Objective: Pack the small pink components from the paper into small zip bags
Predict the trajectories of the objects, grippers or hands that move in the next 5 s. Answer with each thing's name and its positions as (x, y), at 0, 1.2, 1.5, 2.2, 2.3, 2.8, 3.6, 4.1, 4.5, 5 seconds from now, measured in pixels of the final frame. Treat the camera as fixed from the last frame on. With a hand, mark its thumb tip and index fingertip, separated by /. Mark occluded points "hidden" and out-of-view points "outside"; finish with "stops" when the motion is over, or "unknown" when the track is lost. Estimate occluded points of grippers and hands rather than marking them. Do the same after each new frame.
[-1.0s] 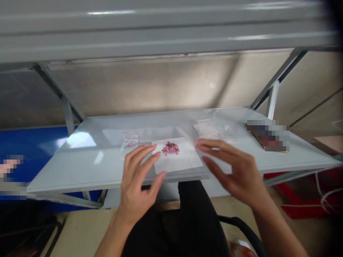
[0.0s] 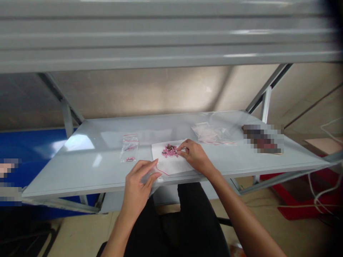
small clear zip bag with red seal: (156, 181) (170, 185) stops
left hand: (160, 172)/(161, 161) (169, 178)/(170, 165) (169, 177)/(170, 167) (168, 178)/(168, 166) (168, 178)/(166, 167) (170, 176)/(169, 167) (170, 176)/(167, 166) (169, 174)/(166, 166) (172, 177)/(169, 167) (169, 174)/(165, 165)
right hand: (179, 152)/(178, 151) (185, 153)/(184, 153) (180, 154)/(179, 154) (182, 154)/(178, 155) (181, 153)/(178, 153) (180, 154)/(178, 154) (179, 157)/(175, 157) (179, 155)/(177, 155) (172, 170)/(171, 171) (181, 153)/(177, 153)

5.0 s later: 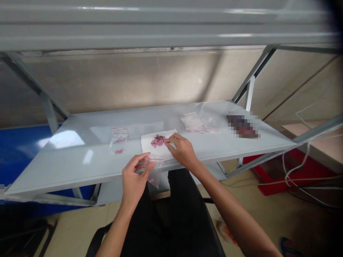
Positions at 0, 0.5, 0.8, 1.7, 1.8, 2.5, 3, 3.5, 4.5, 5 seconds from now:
left hand: (154, 162)/(151, 155) (155, 163)/(152, 156) (156, 164)/(153, 156) (157, 165)/(156, 157) (158, 165)/(156, 157) (158, 166)/(156, 157) (151, 162)/(151, 157) (151, 162)/(151, 164) stops
right hand: (167, 143)/(164, 143) (168, 143)/(166, 143) (168, 143)/(167, 142) (164, 145)/(161, 146) (167, 143)/(164, 143) (159, 155)/(160, 157) (158, 160)/(158, 162) (154, 163)/(155, 163) (152, 164)/(155, 166) (153, 162)/(154, 163)

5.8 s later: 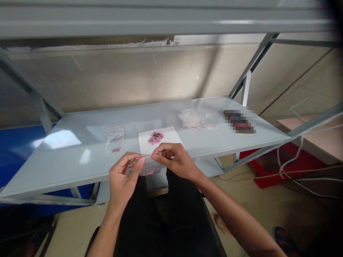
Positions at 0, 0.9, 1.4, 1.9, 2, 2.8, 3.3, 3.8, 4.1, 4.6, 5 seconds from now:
small clear zip bag with red seal: (148, 165) (147, 166) (147, 171) (148, 170) (150, 169) (148, 172) (144, 167) (112, 145) (115, 143) stops
small clear zip bag with red seal: hidden hidden hidden hidden hidden hidden hidden hidden hidden (151, 162) (132, 161)
left hand: (145, 160)/(143, 160) (143, 161)/(142, 161) (147, 163)/(147, 164) (147, 165)/(148, 166) (147, 165)/(149, 167) (143, 165)/(147, 164) (136, 157)/(137, 159) (113, 136)/(108, 132) (107, 132)/(102, 126) (147, 157)/(148, 152) (129, 155)/(123, 145)
right hand: (151, 157)/(154, 159) (153, 157)/(156, 160) (152, 162)/(152, 166) (151, 164)/(153, 168) (150, 166)/(154, 171) (155, 164)/(162, 171) (161, 152)/(161, 153) (192, 122)/(189, 115) (189, 124)/(187, 123) (158, 151)/(153, 153) (158, 134)/(153, 136)

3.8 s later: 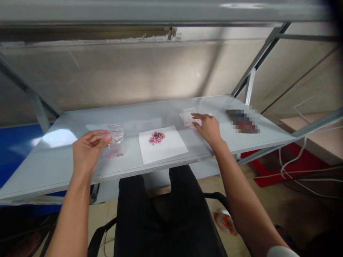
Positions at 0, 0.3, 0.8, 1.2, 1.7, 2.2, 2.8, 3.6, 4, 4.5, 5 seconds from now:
small clear zip bag with red seal: hidden hidden (154, 166) (134, 164) (136, 166) (151, 170) (152, 170) (156, 169) stops
left hand: (113, 137)/(108, 133) (106, 133)/(102, 126) (150, 159)/(150, 155) (130, 157)/(124, 146) (133, 159)/(129, 150) (151, 164)/(150, 152) (146, 162)/(142, 150) (154, 162)/(150, 153) stops
right hand: (195, 122)/(192, 115) (192, 124)/(190, 122) (161, 154)/(156, 156) (159, 135)/(155, 136) (156, 136)/(154, 139) (154, 161)/(152, 162) (165, 145)/(163, 142) (165, 143)/(161, 137) (162, 148)/(158, 139) (168, 138)/(164, 134) (167, 141)/(163, 135)

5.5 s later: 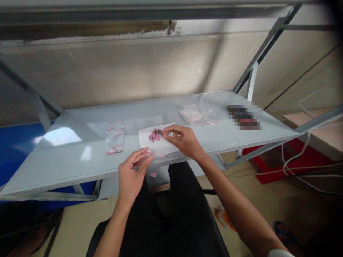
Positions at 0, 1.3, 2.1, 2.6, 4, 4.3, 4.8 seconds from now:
left hand: (153, 157)/(149, 150) (152, 157)/(149, 150) (153, 158)/(149, 150) (148, 156)/(146, 152) (149, 159)/(148, 160) (146, 158)/(145, 159) (146, 158)/(146, 159)
right hand: (164, 139)/(162, 135) (164, 138)/(161, 132) (159, 153)/(153, 143) (154, 155)/(153, 153) (153, 160)/(153, 164) (151, 158)/(154, 160) (151, 158)/(154, 160)

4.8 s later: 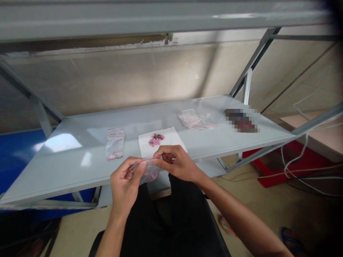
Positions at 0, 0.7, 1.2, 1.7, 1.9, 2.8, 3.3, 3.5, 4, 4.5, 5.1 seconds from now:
small clear zip bag with red seal: (150, 170) (149, 171) (149, 175) (147, 177) (146, 176) (114, 149) (111, 150) (106, 151) stops
small clear zip bag with red seal: hidden hidden hidden hidden hidden hidden (182, 119) (148, 155) (128, 168) (130, 170) (157, 179)
left hand: (146, 163)/(146, 164) (147, 167)/(146, 167) (147, 168)/(145, 168) (149, 170)/(148, 171) (149, 169)/(149, 170) (112, 138)/(105, 130) (135, 151)/(126, 136) (148, 161)/(142, 146) (125, 159)/(129, 161) (129, 161)/(135, 161) (154, 165)/(157, 165)
right hand: (151, 163)/(154, 165) (152, 166)/(153, 169) (153, 167)/(155, 171) (153, 170)/(153, 174) (152, 170)/(152, 173) (187, 123)/(184, 114) (184, 119)/(178, 118) (162, 150)/(151, 148) (165, 130)/(161, 128) (158, 133)/(156, 129) (160, 169)/(151, 156)

